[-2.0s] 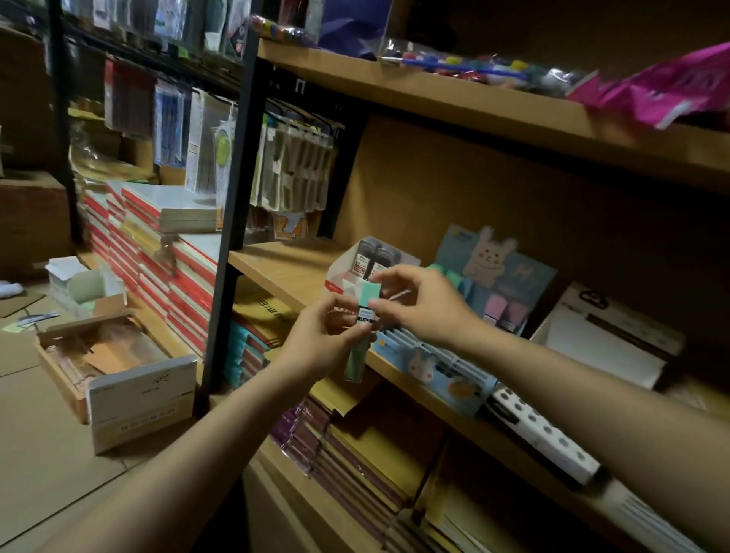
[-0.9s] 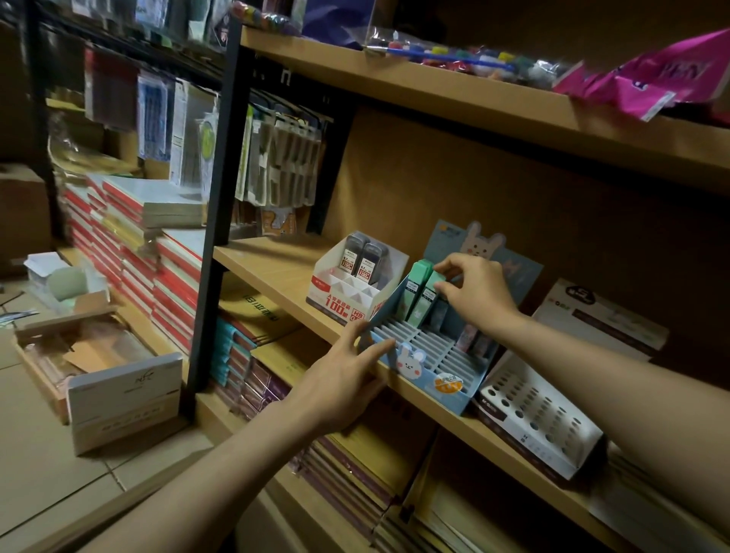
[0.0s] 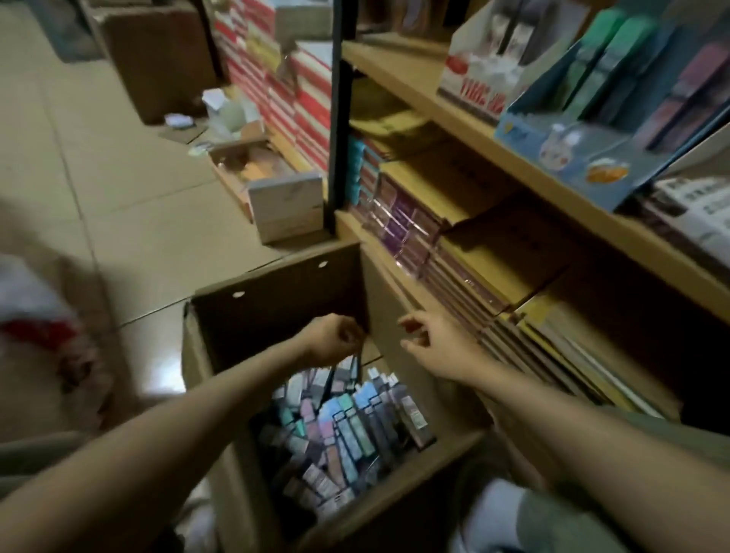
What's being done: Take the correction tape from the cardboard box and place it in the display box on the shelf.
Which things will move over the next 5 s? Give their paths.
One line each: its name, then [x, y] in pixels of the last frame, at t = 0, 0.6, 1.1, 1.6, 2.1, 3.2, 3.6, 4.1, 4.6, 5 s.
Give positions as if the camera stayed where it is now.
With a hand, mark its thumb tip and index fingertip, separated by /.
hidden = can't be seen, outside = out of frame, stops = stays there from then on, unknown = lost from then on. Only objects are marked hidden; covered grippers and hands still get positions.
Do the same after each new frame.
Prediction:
grey case with white label: hidden [328, 355] [329, 361] [325, 400] [327, 415] [333, 386] [315, 397] [312, 397] hidden hidden
blue-capped slim case: hidden hidden hidden [370, 404] [375, 404] [351, 373] [327, 391] [323, 393] [346, 316] [444, 209]
blue-capped slim case: hidden hidden hidden [363, 408] [363, 408] [362, 407] [361, 406] [359, 404] [385, 307] [511, 215]
thin white-capped tube: hidden hidden hidden hidden hidden hidden [307, 395] [307, 392] [334, 303] [429, 204]
left hand: [356, 344]/[363, 339] [334, 395]/[334, 360] [350, 377]/[342, 366] [327, 405]/[330, 410] [337, 426]/[332, 414] [351, 385]/[340, 377] [330, 394]/[331, 391] [328, 396]/[330, 391] [353, 313]/[365, 321] [453, 197]/[464, 207]
right hand: [401, 339]/[396, 319] [373, 410]/[375, 376] [362, 350]/[354, 344] [364, 427]/[360, 374] [362, 408]/[362, 385] [336, 366]/[343, 360] [356, 403]/[358, 380] [352, 399]/[358, 393] [376, 292]/[379, 267] [517, 177]/[525, 158]

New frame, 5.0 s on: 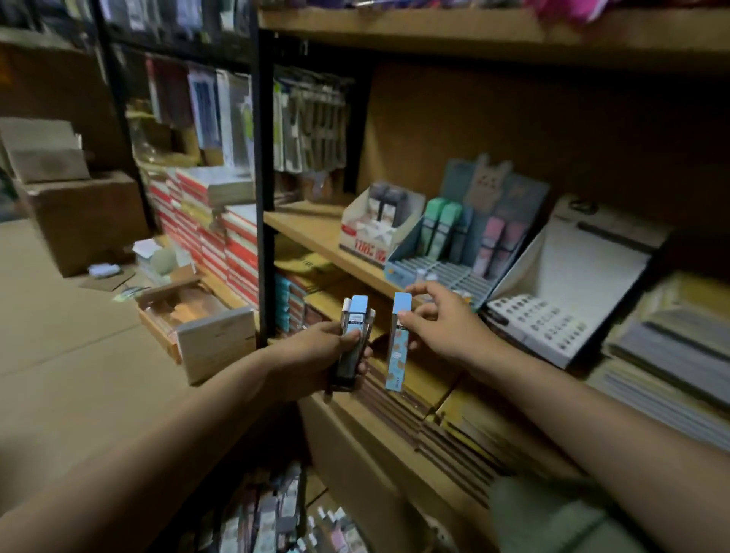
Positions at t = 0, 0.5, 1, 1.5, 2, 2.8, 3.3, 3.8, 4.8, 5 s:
blue-capped slim case: [352, 340] [410, 275] [407, 265] [407, 264] [405, 269] [415, 272] [433, 280] [468, 298] [474, 310] [474, 308]
blue-capped slim case: [398, 341] [498, 218] [470, 228] [470, 230] [472, 244] [473, 240] stops
thin white-capped tube: [341, 336] [397, 266] [394, 251] [393, 250] [391, 254] [403, 256] [542, 209] [533, 253] [528, 253] [529, 248]
left hand: [357, 330]/[368, 335] [419, 266]/[433, 271] [411, 262]/[422, 259] [413, 259]/[424, 258] [411, 263]/[422, 259] [423, 268]/[435, 266] [439, 279]/[449, 277] [471, 305]/[479, 297] [478, 310]/[489, 308] [478, 309]/[486, 308]
right hand: [398, 312]/[400, 298] [508, 194]/[517, 179] [475, 209]/[488, 201] [474, 211]/[484, 202] [474, 215]/[485, 209] [403, 234]/[403, 239] [558, 161]/[570, 161] [549, 217]/[554, 215] [528, 228]/[543, 226] [521, 232]/[534, 230]

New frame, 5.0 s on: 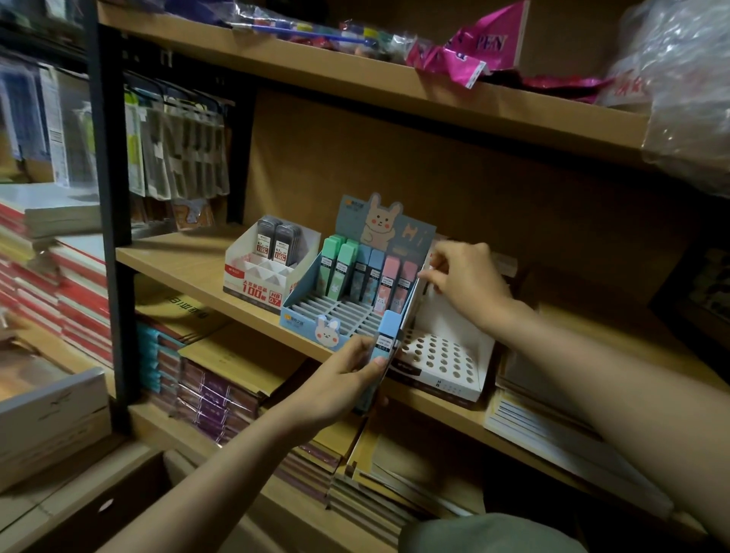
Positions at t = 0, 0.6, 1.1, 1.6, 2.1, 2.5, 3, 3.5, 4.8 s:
grey case with white label: hidden hidden [330, 344] [299, 323] [300, 321] [305, 327] [288, 305] [314, 219] [304, 252]
blue-capped slim case: [380, 356] [343, 341] [342, 344] [371, 255] [360, 273] stops
left hand: [384, 358]/[391, 355] [349, 341]/[362, 332] [345, 350]/[349, 333] [298, 315]/[307, 304] [296, 312]/[304, 301] [301, 318]/[307, 309] [284, 298]/[284, 284] [278, 289]/[274, 256] outside
right hand: [416, 273]/[428, 271] [390, 358]/[396, 305] [347, 315]/[349, 292] [378, 233]/[384, 218] [363, 255]/[363, 240] [359, 260]/[361, 247] [290, 264]/[290, 253] [317, 189]/[320, 178] [211, 518]/[200, 514]

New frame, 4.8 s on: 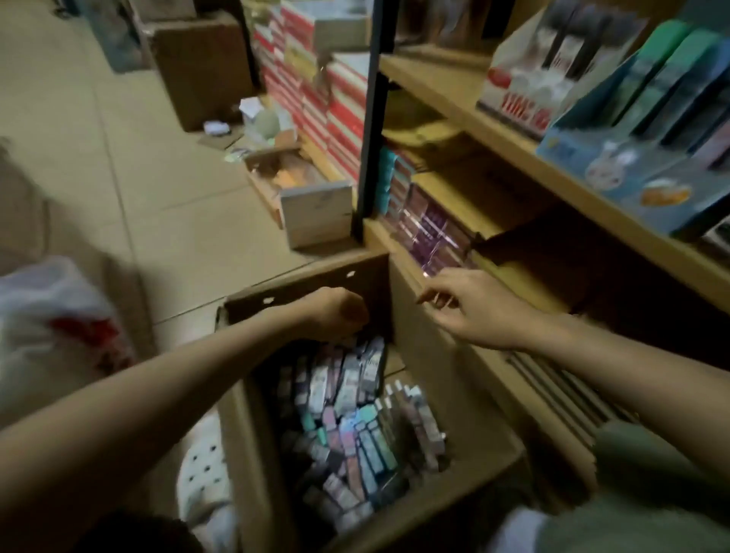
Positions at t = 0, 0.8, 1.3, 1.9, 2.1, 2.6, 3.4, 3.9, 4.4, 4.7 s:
grey case with white label: hidden [328, 370] [330, 376] [326, 381] [320, 381] [323, 384] [480, 167] [553, 118] [549, 103] [541, 106]
grey case with white label: hidden [369, 372] [382, 380] [341, 385] [334, 384] [339, 386] [512, 179] [594, 118] [585, 99] [576, 102]
blue-capped slim case: hidden hidden [368, 351] [368, 351] [368, 351] [377, 370] [707, 145] outside outside [723, 90]
left hand: [359, 327]/[364, 320] [343, 396]/[323, 371] [327, 392]/[324, 377] [339, 388]/[336, 385] [332, 388]/[327, 387] [341, 389]/[328, 389] [508, 184]/[497, 163] [587, 127]/[575, 115] [582, 107]/[564, 96] [576, 110]/[562, 98]
right hand: [427, 309]/[418, 303] [370, 363]/[385, 358] [383, 377]/[383, 373] [347, 377]/[350, 375] [370, 366]/[383, 335] [377, 382]/[383, 350] [656, 157]/outside outside outside outside

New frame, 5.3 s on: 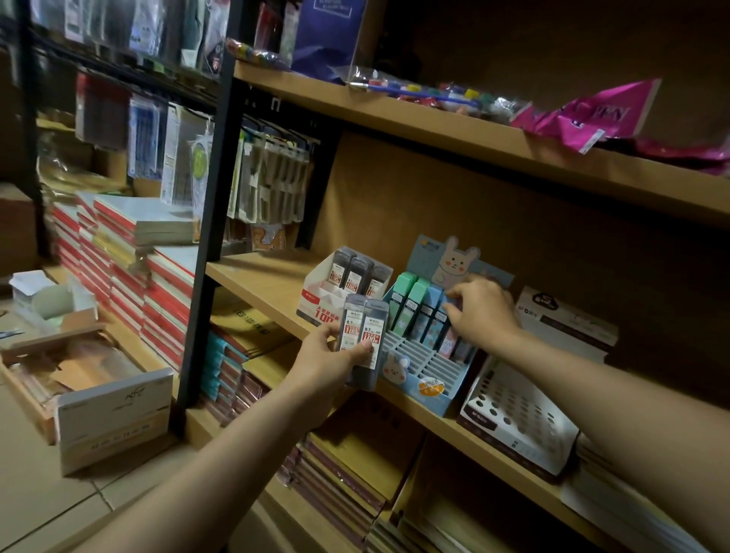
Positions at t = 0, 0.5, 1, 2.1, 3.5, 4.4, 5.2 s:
grey case with white label: [350, 331] [353, 319] [383, 262] hidden hidden hidden hidden
grey case with white label: [371, 340] [359, 322] [386, 262] [373, 286] stops
left hand: [367, 342]/[359, 323] [354, 326]/[365, 308] [358, 327]/[350, 287] [357, 344]/[356, 296] outside outside outside
right hand: [444, 302]/[448, 295] [359, 297]/[353, 286] [393, 233]/[393, 228] [386, 253]/[382, 240] outside outside outside

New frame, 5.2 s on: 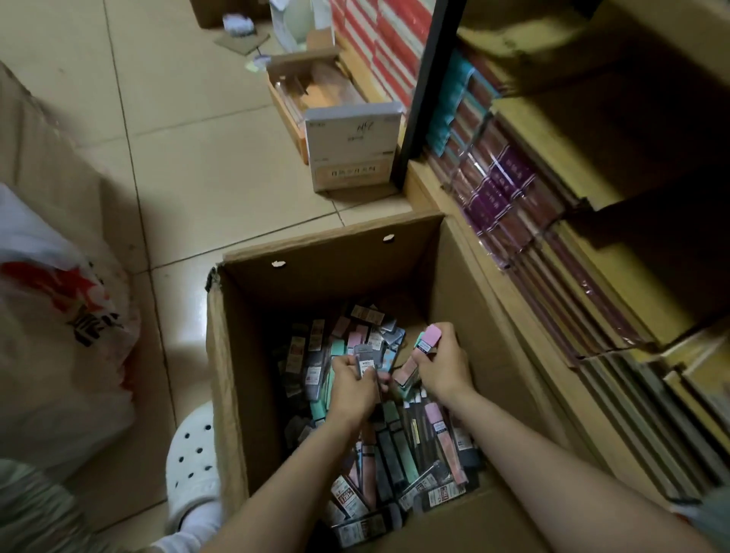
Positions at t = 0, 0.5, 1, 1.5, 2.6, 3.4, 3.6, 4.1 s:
grey case with white label: [367, 372] [542, 255] outside outside outside outside outside outside
green-capped slim case: [411, 374] [572, 319] hidden outside outside outside outside outside
pink-capped slim case: [416, 355] [642, 308] hidden hidden outside hidden hidden hidden
left hand: [368, 367]/[361, 360] [643, 314]/[596, 263] unknown
right hand: [416, 352]/[427, 336] [618, 296]/[633, 234] unknown

